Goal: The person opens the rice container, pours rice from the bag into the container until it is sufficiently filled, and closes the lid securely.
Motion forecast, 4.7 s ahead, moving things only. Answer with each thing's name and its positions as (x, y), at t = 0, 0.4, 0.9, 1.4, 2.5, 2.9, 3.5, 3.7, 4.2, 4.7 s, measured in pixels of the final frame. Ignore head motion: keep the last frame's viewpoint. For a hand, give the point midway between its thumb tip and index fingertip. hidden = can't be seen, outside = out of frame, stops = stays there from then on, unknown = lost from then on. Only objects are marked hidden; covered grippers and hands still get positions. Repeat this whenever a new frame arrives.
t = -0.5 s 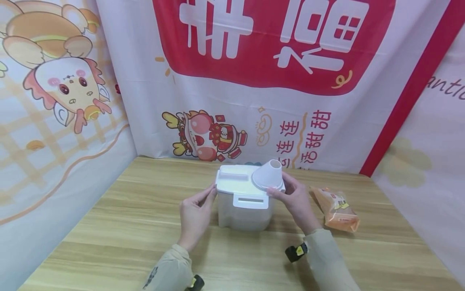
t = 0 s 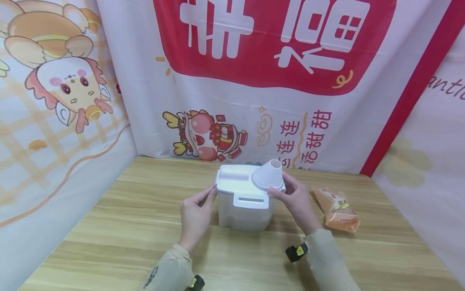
left hand: (213, 186) (213, 186) (222, 169) (225, 174) (226, 175) (226, 176) (226, 176) (226, 176) (229, 178) (222, 177)
right hand: (268, 177) (268, 178) (274, 177) (272, 181) (270, 179) (272, 178) (272, 179) (272, 180) (264, 187) (253, 180)

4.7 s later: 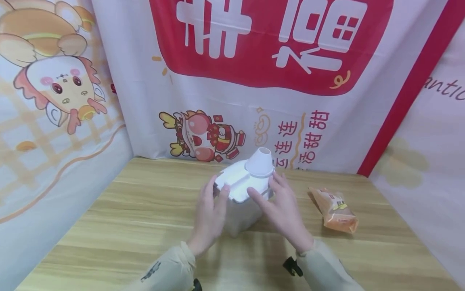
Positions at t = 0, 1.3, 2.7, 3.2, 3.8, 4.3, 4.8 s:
white plastic rice container with lid: (243, 192) (250, 195) stops
left hand: (220, 178) (231, 195) (225, 177) (226, 178) (225, 178) (228, 180) (228, 180)
right hand: (252, 181) (258, 195) (259, 201) stops

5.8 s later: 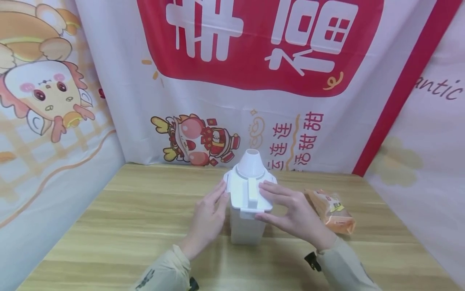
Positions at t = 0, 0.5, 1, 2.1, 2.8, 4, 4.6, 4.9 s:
left hand: (225, 186) (226, 187) (226, 187) (224, 187) (226, 188) (227, 188) (230, 175) (231, 175)
right hand: (255, 204) (255, 204) (255, 204) (254, 204) (254, 204) (255, 204) (261, 197) (276, 185)

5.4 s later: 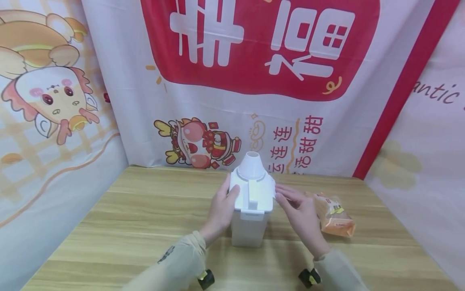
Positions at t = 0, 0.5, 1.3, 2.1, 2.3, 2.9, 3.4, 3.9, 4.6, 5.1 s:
white plastic rice container with lid: (250, 202) (250, 202) (250, 202) (250, 202) (250, 202) (250, 202) (249, 202) (249, 201) (243, 189) (242, 184)
left hand: (230, 176) (229, 177) (230, 177) (230, 176) (230, 176) (230, 176) (229, 176) (233, 180) (229, 171) (226, 167)
right hand: (271, 191) (270, 190) (271, 191) (270, 192) (271, 192) (270, 194) (268, 195) (261, 196) (253, 184) (252, 178)

